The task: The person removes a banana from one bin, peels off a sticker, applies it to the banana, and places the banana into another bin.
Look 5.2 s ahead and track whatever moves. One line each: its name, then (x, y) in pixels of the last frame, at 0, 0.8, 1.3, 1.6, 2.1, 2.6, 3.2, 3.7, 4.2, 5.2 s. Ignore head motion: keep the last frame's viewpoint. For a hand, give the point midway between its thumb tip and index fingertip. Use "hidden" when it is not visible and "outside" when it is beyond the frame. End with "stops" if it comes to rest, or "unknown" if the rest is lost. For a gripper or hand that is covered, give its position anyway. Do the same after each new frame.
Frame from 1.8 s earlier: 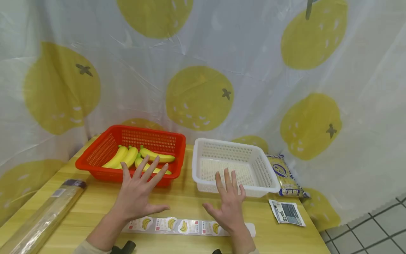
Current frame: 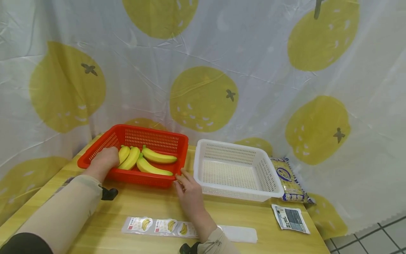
yellow banana: (120, 156) (120, 156) (121, 151) (128, 144) (156, 173) (162, 209) (164, 212) stops
white sticker backing strip: (189, 229) (189, 229) (189, 229) (189, 229) (189, 229) (204, 240) (205, 241) (208, 251) (208, 252) (207, 228)
banana label sticker: (140, 224) (140, 224) (140, 224) (140, 224) (140, 224) (155, 240) (155, 240) (158, 241) (160, 243) (163, 230)
banana label sticker: (166, 226) (166, 226) (166, 226) (166, 226) (166, 226) (182, 239) (178, 238) (177, 241) (177, 243) (177, 235)
left hand: (110, 162) (112, 161) (116, 152) (121, 147) (135, 179) (147, 208) (153, 216) (160, 232) (161, 238) (162, 227)
right hand: (170, 179) (171, 179) (171, 179) (170, 179) (171, 210) (189, 241) (168, 243) (168, 245) (168, 247) (170, 230)

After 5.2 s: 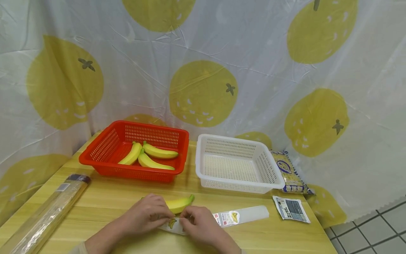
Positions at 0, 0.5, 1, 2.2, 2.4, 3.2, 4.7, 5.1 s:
banana label sticker: (168, 224) (168, 225) (168, 225) (165, 226) (165, 226) (164, 216) (165, 208) (164, 208)
left hand: (167, 221) (168, 222) (168, 223) (166, 221) (166, 220) (164, 209) (159, 204) (161, 204)
right hand: (175, 223) (174, 223) (175, 221) (175, 223) (175, 223) (175, 217) (167, 208) (167, 209)

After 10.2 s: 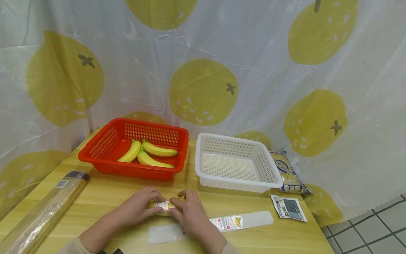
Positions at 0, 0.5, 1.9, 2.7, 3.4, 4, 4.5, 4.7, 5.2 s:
banana label sticker: (165, 205) (165, 204) (158, 201) stops
left hand: (161, 208) (157, 204) (152, 204) (147, 188) (132, 149) (127, 153) (126, 155) (127, 156) (126, 158)
right hand: (163, 206) (168, 203) (176, 218) (177, 223) (179, 211) (178, 191) (171, 170) stops

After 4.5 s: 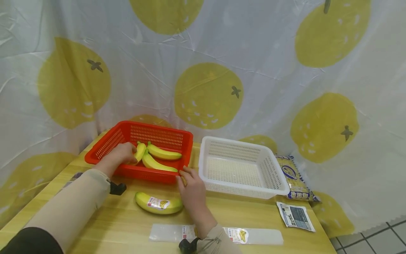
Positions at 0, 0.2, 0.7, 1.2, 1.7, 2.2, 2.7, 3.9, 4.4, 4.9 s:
yellow banana: (139, 153) (139, 153) (138, 153) (137, 149) (147, 148) (195, 185) (205, 210) (189, 213) (191, 209) (191, 208)
white sticker backing strip: (216, 234) (216, 234) (216, 234) (216, 234) (216, 234) (216, 234) (216, 234) (214, 243) (210, 242) (207, 233)
banana label sticker: (190, 232) (190, 232) (190, 232) (190, 232) (190, 232) (190, 232) (190, 232) (192, 244) (191, 245) (185, 231)
left hand: (131, 157) (132, 158) (131, 160) (128, 156) (137, 154) (177, 192) (187, 215) (176, 218) (180, 215) (179, 226)
right hand: (173, 174) (174, 174) (174, 175) (174, 175) (176, 178) (220, 191) (222, 192) (204, 223) (196, 244) (192, 229)

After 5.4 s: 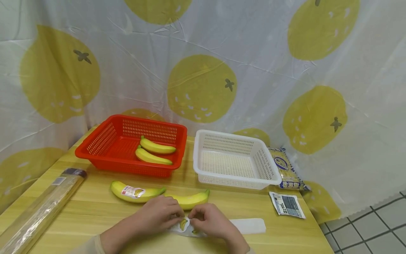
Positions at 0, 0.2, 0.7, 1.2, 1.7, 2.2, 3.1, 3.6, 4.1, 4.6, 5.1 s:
banana label sticker: (181, 225) (181, 225) (181, 226) (181, 219) (184, 211) (186, 202) (188, 200) (187, 203) stops
left hand: (178, 221) (179, 221) (179, 222) (178, 213) (180, 209) (178, 201) (181, 199) (180, 207) (181, 208) (180, 207) (183, 206)
right hand: (186, 224) (185, 224) (186, 224) (188, 225) (186, 208) (189, 201) (186, 200) (187, 208) (187, 209) (187, 208) (184, 206)

